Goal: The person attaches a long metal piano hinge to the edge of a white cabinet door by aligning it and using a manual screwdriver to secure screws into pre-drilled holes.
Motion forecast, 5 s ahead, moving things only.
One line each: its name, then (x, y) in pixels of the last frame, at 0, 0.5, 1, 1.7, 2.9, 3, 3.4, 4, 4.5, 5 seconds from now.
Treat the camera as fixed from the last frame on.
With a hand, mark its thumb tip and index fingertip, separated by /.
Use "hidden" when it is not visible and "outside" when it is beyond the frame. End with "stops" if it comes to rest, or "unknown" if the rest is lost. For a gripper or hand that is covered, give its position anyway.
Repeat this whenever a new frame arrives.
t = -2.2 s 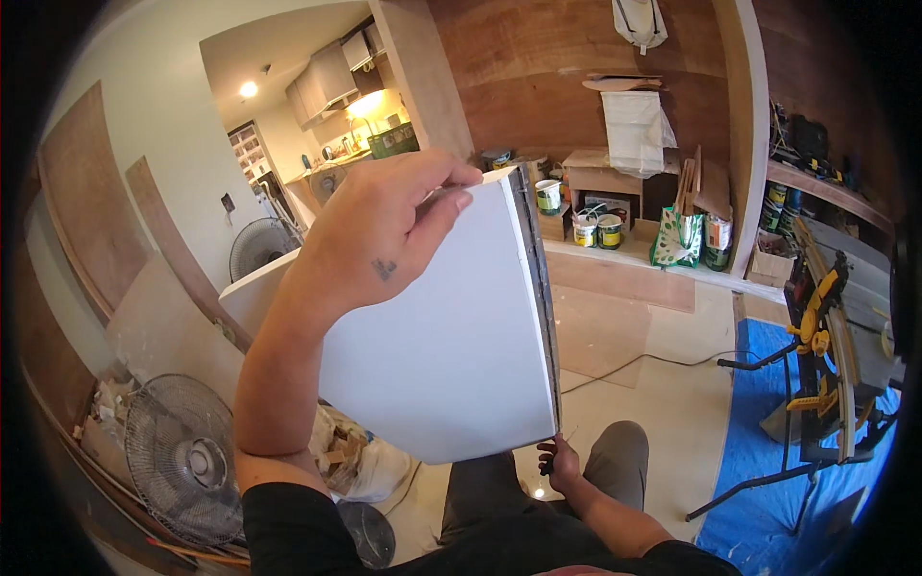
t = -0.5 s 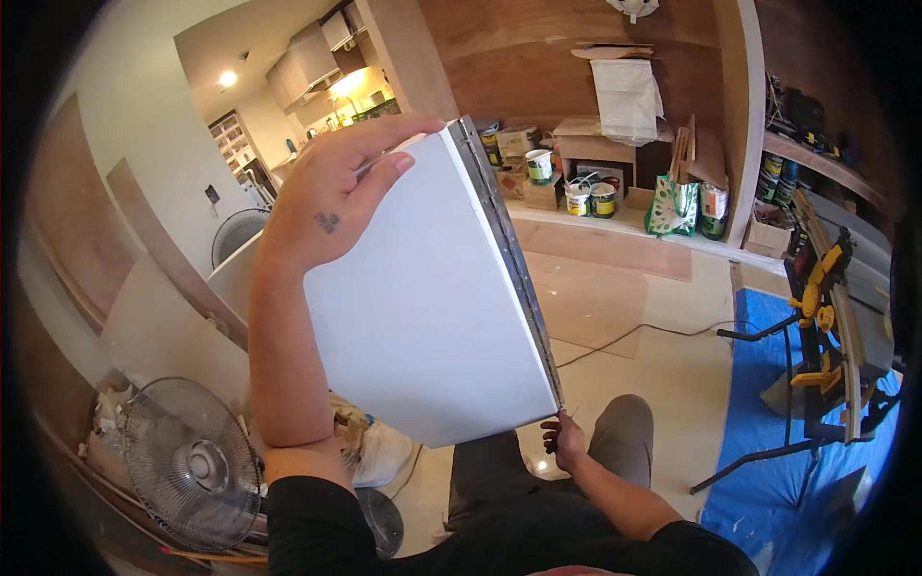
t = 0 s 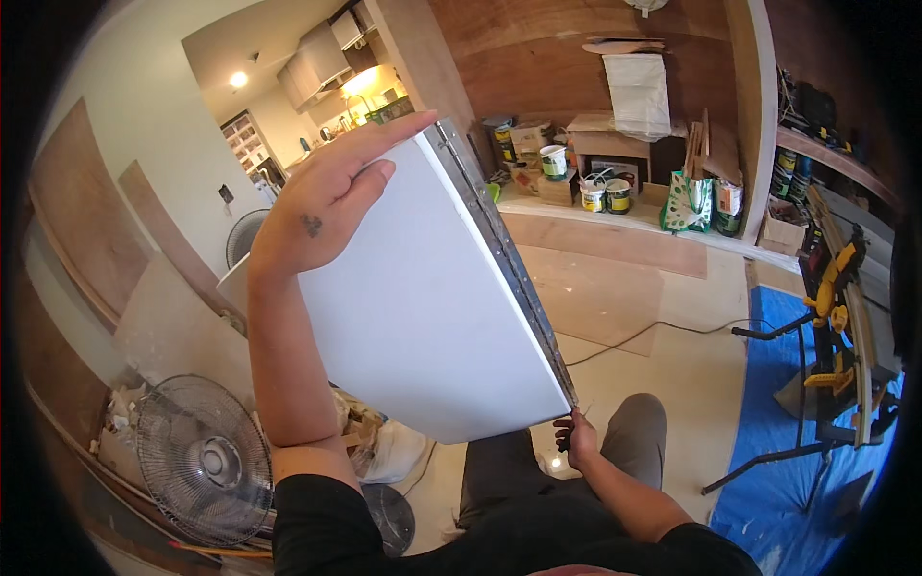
white cabinet door: (415, 302) (414, 302) (415, 300) (409, 302) (400, 355) (403, 362) (414, 355) (420, 336) (418, 331) (409, 326)
long metal piano hinge: (514, 264) (513, 266) (512, 265) (503, 268) (510, 293) (518, 300) (529, 305) (524, 296) (514, 293) (505, 290)
black-handled screwdriver: (566, 436) (567, 436) (567, 436) (567, 436) (641, 326) (640, 264) (584, 161) (570, 141) (566, 161) (547, 156)
left hand: (384, 166)/(424, 119) (380, 168)/(417, 126) (378, 165)/(419, 119) (371, 170)/(402, 131) (438, 227)/(412, 170) (454, 234)/(422, 173) (460, 231)/(433, 171) (433, 219)/(423, 168) (427, 217)/(412, 166) (416, 215)/(407, 163)
right hand: (577, 408)/(562, 418) (576, 409)/(562, 417) (576, 409)/(561, 417) (576, 409)/(561, 416) (638, 288)/(631, 292) (628, 225)/(613, 221) (507, 153)/(487, 153) (480, 172)/(476, 157) (486, 182)/(472, 162) (468, 173)/(454, 160)

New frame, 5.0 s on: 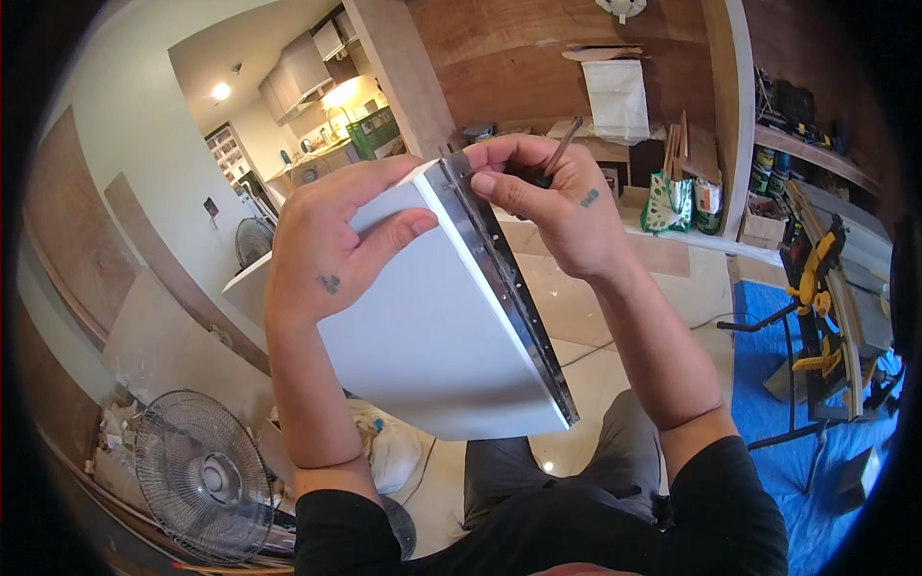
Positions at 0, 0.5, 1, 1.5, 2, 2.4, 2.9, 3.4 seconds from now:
white cabinet door: (425, 325) (430, 349) (459, 337) (434, 337) (430, 330) (419, 329) (432, 320) (442, 306)
long metal piano hinge: (516, 288) (499, 309) (526, 304) (506, 310) (482, 293) (461, 295) (472, 286) (485, 278)
black-handled screwdriver: (552, 163) hidden hidden hidden (589, 231) (799, 290) (868, 294) (871, 298)
left hand: (430, 219)/(420, 169) (365, 208)/(368, 160) (382, 186)/(388, 147) (364, 186)/(372, 146) (377, 173)/(370, 146) (360, 165)/(329, 147) (384, 146)/(349, 138) (410, 147)/(375, 138)
right hand: (480, 179)/(464, 166) (448, 184)/(447, 181) (465, 171)/(450, 189) (444, 160)/(430, 183) (591, 253)/(592, 253) (801, 303)/(803, 289) (870, 305)/(871, 298) (874, 308)/(873, 303)

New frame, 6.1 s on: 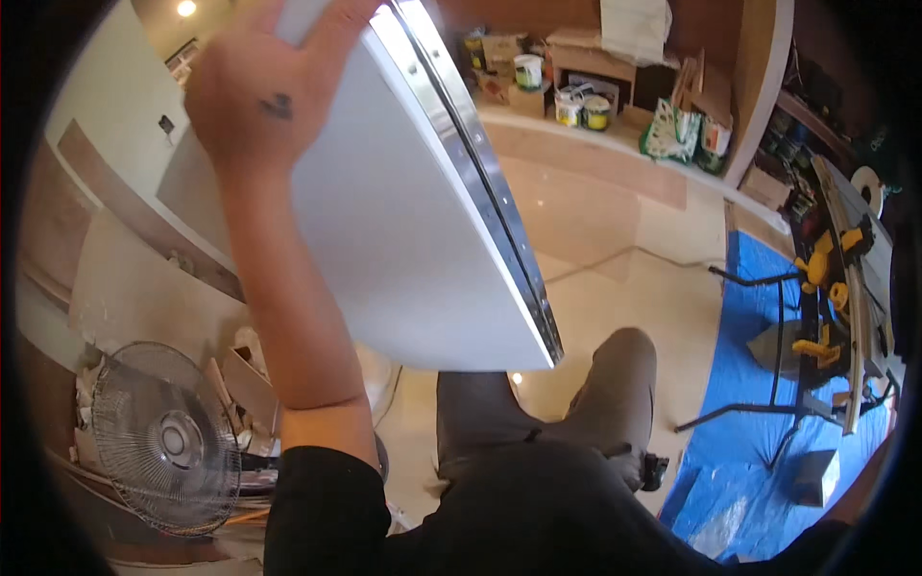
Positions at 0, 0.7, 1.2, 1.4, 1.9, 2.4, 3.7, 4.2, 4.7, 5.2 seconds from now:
white cabinet door: (389, 230) (383, 241) (380, 247) (380, 248) (382, 251) (338, 213) (395, 237) (395, 240) (392, 241) (381, 249)
long metal piano hinge: (483, 180) (443, 198) (424, 208) (433, 206) (466, 201) (502, 191) (464, 192) (448, 201) (448, 200) (425, 205)

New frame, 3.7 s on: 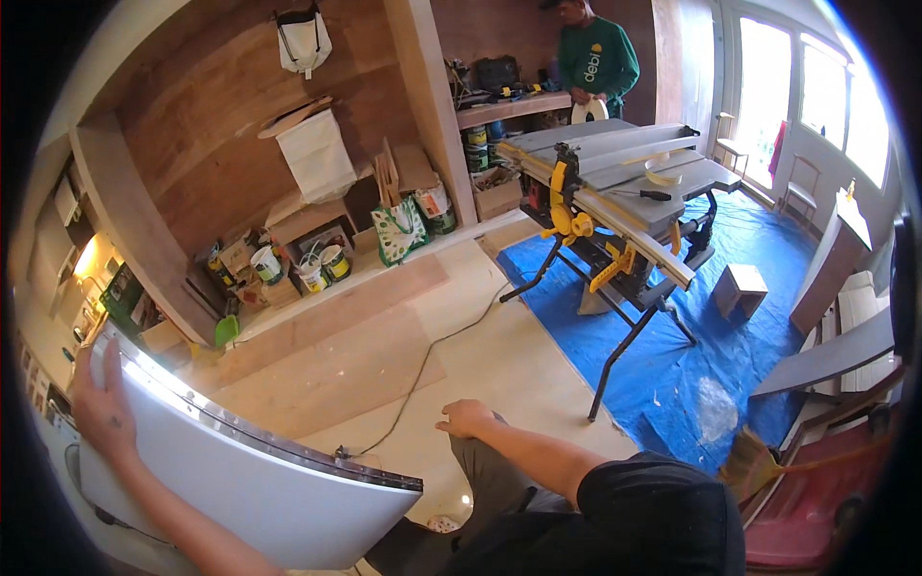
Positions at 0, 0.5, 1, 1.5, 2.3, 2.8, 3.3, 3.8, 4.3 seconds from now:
white cabinet door: (230, 492) (234, 494) (232, 496) (232, 505) (230, 503) (200, 458) (192, 481) (217, 479) (213, 477)
long metal piano hinge: (245, 435) (244, 446) (241, 447) (233, 457) (237, 455) (239, 415) (228, 422) (248, 426) (244, 421)
left hand: (104, 346)/(88, 345) (92, 366)/(74, 363) (90, 371)/(73, 367) (83, 393)/(65, 385) (85, 384)/(66, 379) (136, 341)/(106, 343) (126, 356)/(102, 342) (113, 338)/(91, 340) (129, 345)/(94, 336)
right hand: (436, 428)/(445, 416) (440, 426)/(449, 415) (440, 426)/(449, 415) (440, 427)/(448, 415) (443, 425)/(451, 414) (453, 418)/(460, 407) stops

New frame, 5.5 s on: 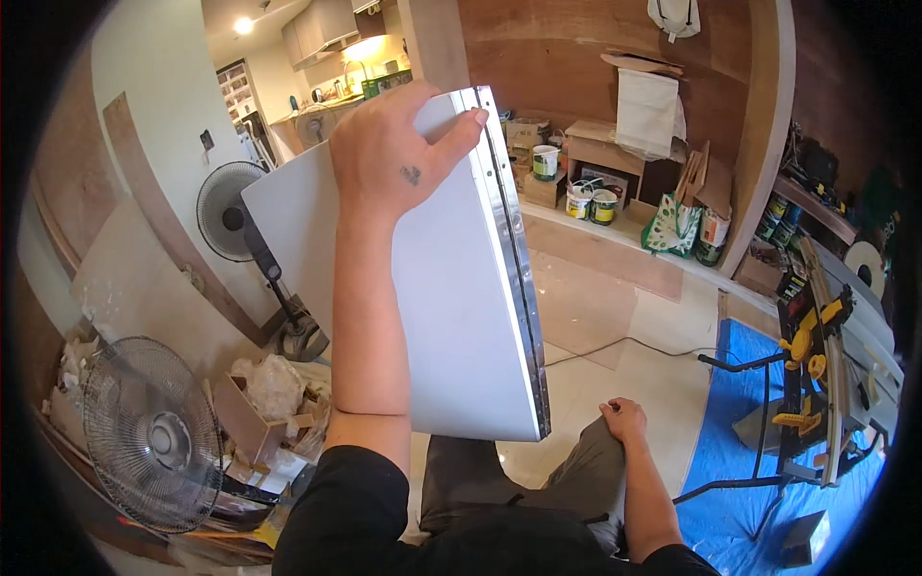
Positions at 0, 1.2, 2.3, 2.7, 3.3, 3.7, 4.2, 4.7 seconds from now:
white cabinet door: (425, 281) (426, 282) (428, 283) (425, 288) (411, 287) (413, 292) (455, 300) (472, 286)
long metal piano hinge: (520, 266) (519, 267) (529, 264) (524, 266) (519, 266) (523, 269) (516, 283) (575, 280)
left hand: (476, 120)/(435, 105) (478, 129)/(431, 100) (510, 134)/(448, 108) (496, 132)/(444, 101) (488, 126)/(441, 103) (495, 125)/(445, 101) (447, 117)/(418, 89) (496, 118)/(483, 111)
right hand: (603, 406)/(612, 405) (603, 407)/(612, 405) (604, 407)/(613, 404) (603, 406)/(612, 404) (604, 407)/(614, 404) (607, 407)/(615, 405) (596, 406)/(605, 404) (624, 296)/(621, 287)

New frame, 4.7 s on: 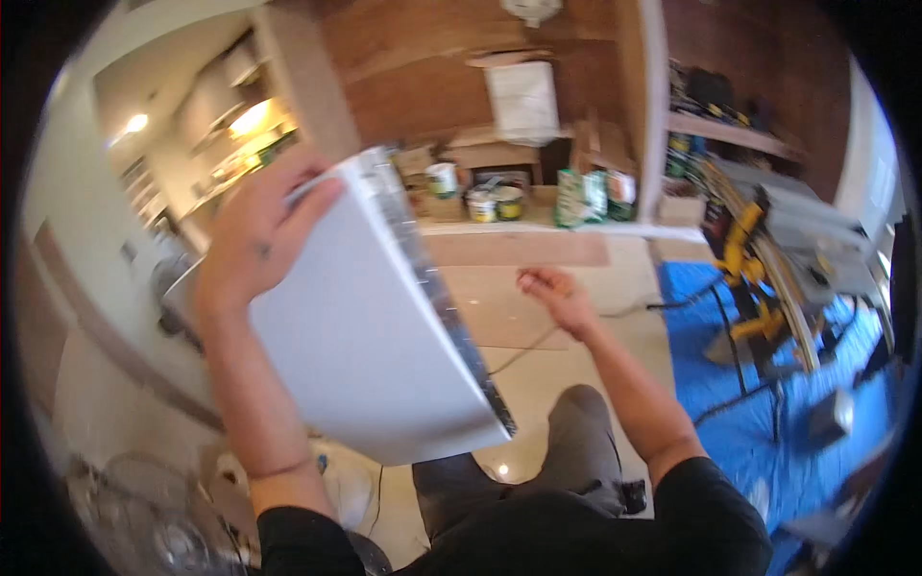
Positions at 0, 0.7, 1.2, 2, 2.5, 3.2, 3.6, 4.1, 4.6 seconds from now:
white cabinet door: (353, 331) (309, 363) (309, 357) (336, 348) (334, 345) (322, 368) (332, 370) (348, 355) (356, 359)
long metal piano hinge: (436, 295) (418, 321) (421, 317) (444, 313) (435, 317) (415, 353) (432, 348) (429, 351) (384, 334)
left hand: (325, 190)/(317, 186) (290, 203)/(310, 192) (296, 199)/(317, 186) (356, 242)/(332, 194) (358, 235)/(318, 200) (317, 203)/(304, 224) (332, 191)/(315, 214) (290, 177)/(321, 164) (275, 215)/(269, 172)
right hand: (518, 286)/(516, 279) (342, 208)/(347, 182) (348, 209)/(358, 179) (385, 219)/(396, 180) (371, 243)/(393, 230) (356, 245)/(376, 253) (370, 216)/(399, 225) (342, 206)/(356, 170) (682, 207)/(684, 190)

